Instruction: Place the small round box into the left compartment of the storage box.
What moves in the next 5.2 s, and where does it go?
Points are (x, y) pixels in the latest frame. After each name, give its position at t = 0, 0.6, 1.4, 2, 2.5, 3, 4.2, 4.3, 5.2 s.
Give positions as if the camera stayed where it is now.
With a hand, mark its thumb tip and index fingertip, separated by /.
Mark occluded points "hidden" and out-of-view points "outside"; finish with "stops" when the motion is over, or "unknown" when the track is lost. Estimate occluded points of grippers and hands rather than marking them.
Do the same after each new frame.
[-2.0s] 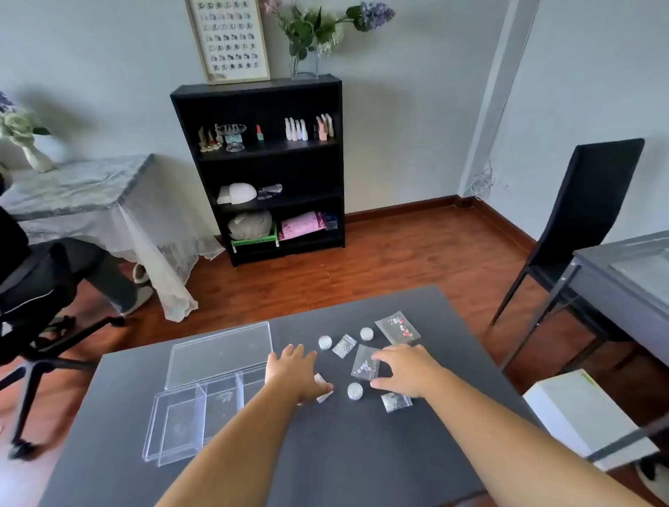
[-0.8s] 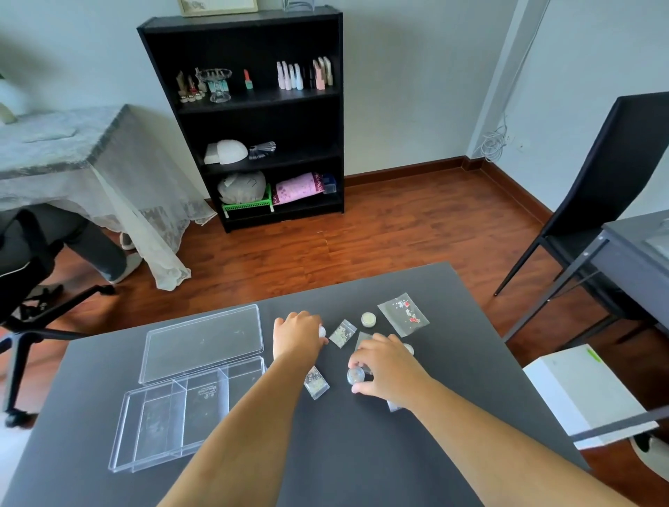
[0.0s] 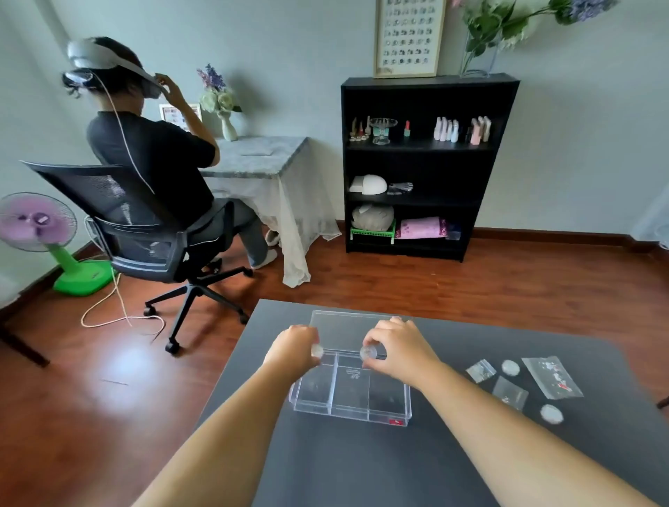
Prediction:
small round white box: (317, 351) (310, 374) stops
small round white box: (368, 353) (333, 364) (324, 376) stops
small round white box: (510, 367) (510, 367) (510, 367) (510, 367) (507, 366) (504, 364) (303, 383) (303, 388) (302, 389)
small round white box: (551, 414) (551, 414) (551, 414) (551, 414) (547, 412) (544, 405) (340, 365) (336, 368) (322, 391)
left hand: (318, 354)/(317, 341) (313, 370)/(310, 353) (317, 378)/(310, 337) (460, 357)/(458, 323) (516, 378)/(505, 354) (514, 370)/(503, 353) (309, 392)/(306, 374) (308, 394)/(307, 375) (310, 392)/(303, 343)
right hand: (360, 358)/(365, 344) (323, 368)/(330, 354) (317, 368)/(323, 351) (499, 370)/(505, 360) (547, 420)/(545, 398) (544, 410)/(540, 394) (334, 369)/(337, 356) (329, 373)/(331, 360) (315, 385)/(322, 369)

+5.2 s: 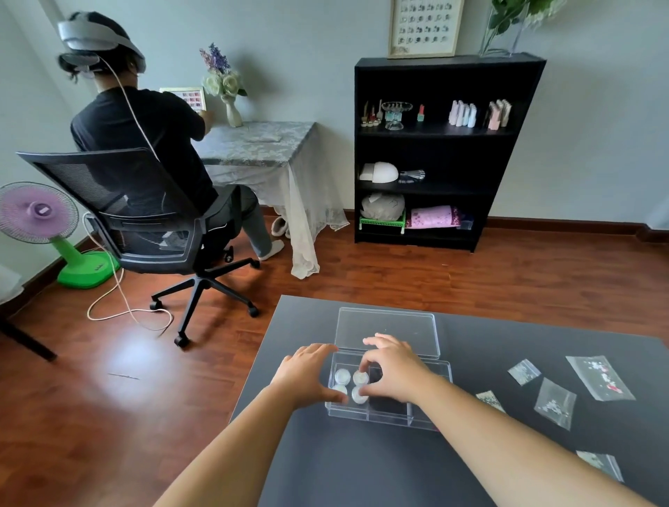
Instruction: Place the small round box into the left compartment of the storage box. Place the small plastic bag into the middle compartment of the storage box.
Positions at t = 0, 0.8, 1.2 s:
left hand: (350, 397)/(337, 343) (533, 390)/(532, 352) (555, 408)/(557, 374)
right hand: (355, 390)/(360, 371) (595, 382)/(598, 371) (603, 388)/(590, 347)

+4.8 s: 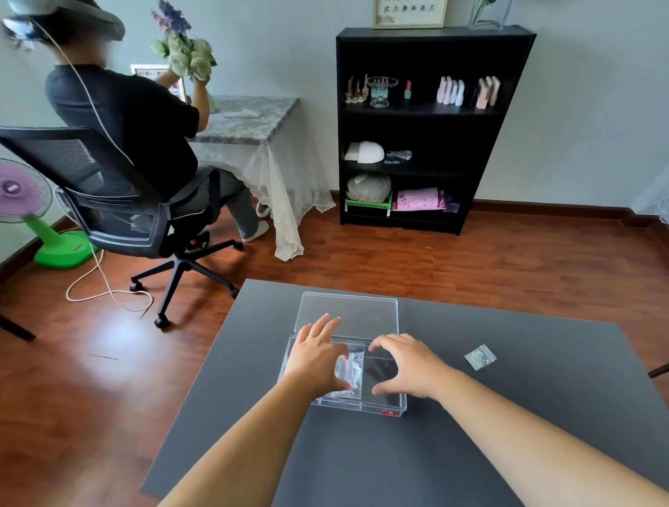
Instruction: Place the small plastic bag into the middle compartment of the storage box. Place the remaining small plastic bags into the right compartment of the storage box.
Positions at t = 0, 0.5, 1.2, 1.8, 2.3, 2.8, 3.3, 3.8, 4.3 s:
small zip bag of beads: (480, 358) (480, 358) (480, 358) (481, 369) (485, 418) (485, 414) (416, 342) (380, 391) (380, 391)
small zip bag of pale beads: hidden hidden (545, 446) (549, 445) (545, 399) (554, 401) (491, 350) (448, 353) (385, 386)
left hand: (354, 382)/(348, 354) (358, 368)/(352, 353) (465, 360)/(464, 339) (476, 364)/(477, 359) (482, 383)/(474, 361) (484, 425)/(476, 406) (420, 337)/(412, 335) (392, 365)/(387, 347) (351, 408)/(345, 331)
right hand: (370, 391)/(369, 349) (376, 377)/(378, 344) (534, 413)/(532, 388) (551, 456)/(560, 446) (557, 403)/(562, 407) (567, 406)/(573, 411) (504, 349)/(504, 356) (456, 348)/(457, 353) (382, 375)/(388, 375)

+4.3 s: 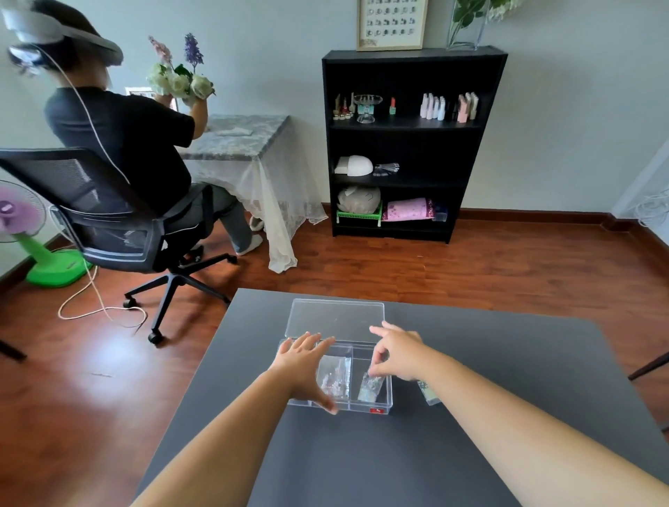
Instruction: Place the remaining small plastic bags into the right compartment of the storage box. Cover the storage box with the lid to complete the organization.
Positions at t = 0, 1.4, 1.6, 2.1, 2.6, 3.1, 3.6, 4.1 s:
small zip bag of speckled beads: (430, 393) (405, 356) (375, 360) (374, 379) stops
clear plastic lid: (336, 320) (336, 320) (336, 320) (336, 320) (337, 321) (330, 319) (330, 370) (332, 373)
left hand: (339, 408)/(332, 334) (332, 409)/(326, 332) (329, 409)/(321, 333) (323, 326)/(298, 293) (303, 326)/(293, 322) (296, 310)/(273, 303) (291, 355)/(269, 349) (295, 361)/(278, 351)
right hand: (367, 374)/(374, 374) (405, 349)/(408, 342) (372, 352)/(376, 342) (376, 316)/(378, 312) (377, 324)/(384, 320) (376, 324)/(387, 321) (378, 371)/(391, 364) (386, 370)/(393, 369)

